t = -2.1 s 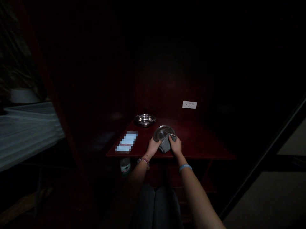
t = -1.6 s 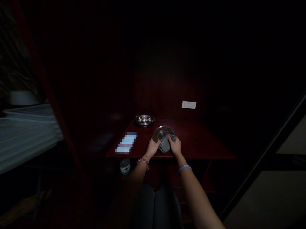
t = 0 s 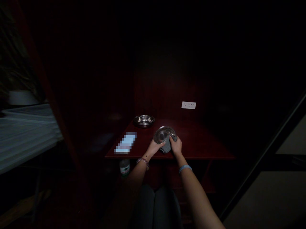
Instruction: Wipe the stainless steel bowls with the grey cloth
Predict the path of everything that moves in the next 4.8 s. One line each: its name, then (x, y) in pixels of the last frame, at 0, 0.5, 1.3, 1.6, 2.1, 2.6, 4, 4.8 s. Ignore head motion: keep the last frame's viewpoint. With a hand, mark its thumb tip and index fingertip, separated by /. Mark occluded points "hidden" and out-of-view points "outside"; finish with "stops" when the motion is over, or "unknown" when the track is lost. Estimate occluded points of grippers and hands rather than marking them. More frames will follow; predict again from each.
left hand: (166, 143)/(163, 136) (160, 140)/(158, 138) (158, 134)/(159, 131) (163, 138)/(161, 133) (166, 142)/(165, 135) (162, 138)/(160, 132) (158, 133)/(158, 129) (160, 134)/(161, 133)
right hand: (170, 136)/(171, 136) (164, 140)/(171, 136) (168, 137)/(169, 139) (169, 137)/(170, 138) stops

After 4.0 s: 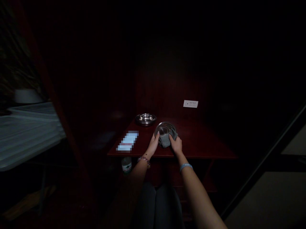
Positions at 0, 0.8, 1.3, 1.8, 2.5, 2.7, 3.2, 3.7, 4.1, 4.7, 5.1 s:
left hand: (159, 132)/(160, 128) (161, 133)/(163, 132) (165, 135)/(163, 131) (164, 136)/(162, 132) (162, 137)/(160, 130) (161, 136)/(160, 130) (163, 134)/(162, 130) (162, 137)/(161, 131) (162, 137)/(159, 130) (163, 138)/(160, 131) (165, 140)/(160, 130)

